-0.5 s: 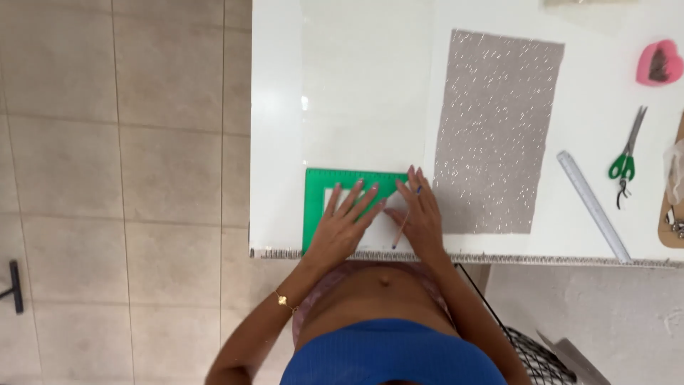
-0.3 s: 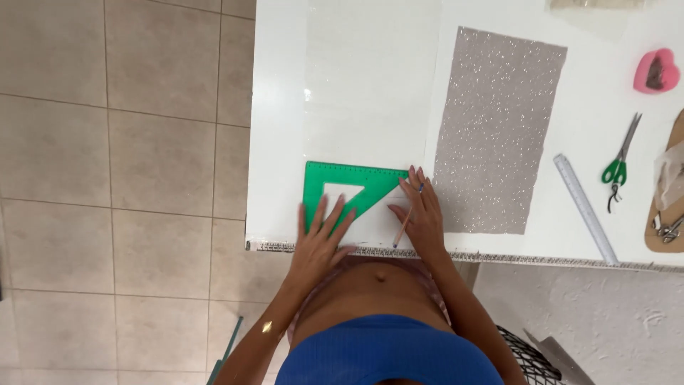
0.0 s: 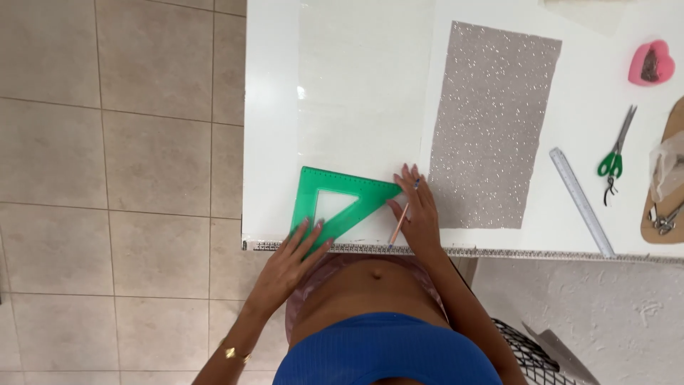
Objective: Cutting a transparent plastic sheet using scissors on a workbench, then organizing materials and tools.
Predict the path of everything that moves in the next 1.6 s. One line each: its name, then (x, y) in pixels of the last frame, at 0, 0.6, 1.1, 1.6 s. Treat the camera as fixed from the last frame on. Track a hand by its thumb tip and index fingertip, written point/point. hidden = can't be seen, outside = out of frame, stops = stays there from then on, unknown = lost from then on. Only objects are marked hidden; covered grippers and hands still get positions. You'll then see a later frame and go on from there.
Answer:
green triangular set square: (335, 203) (422, 257) (404, 315) (429, 303)
orange pencil: (400, 222) (449, 290) (424, 346) (441, 339)
transparent plastic sheet: (363, 70) (358, 63) (374, 94) (388, 111)
left hand: (319, 262)/(335, 244) (370, 162)/(385, 134) (379, 186)/(398, 164) (415, 177)/(432, 158)
right hand: (386, 201)/(393, 177) (444, 262)/(465, 253) (424, 322)/(449, 316) (442, 315)/(472, 317)

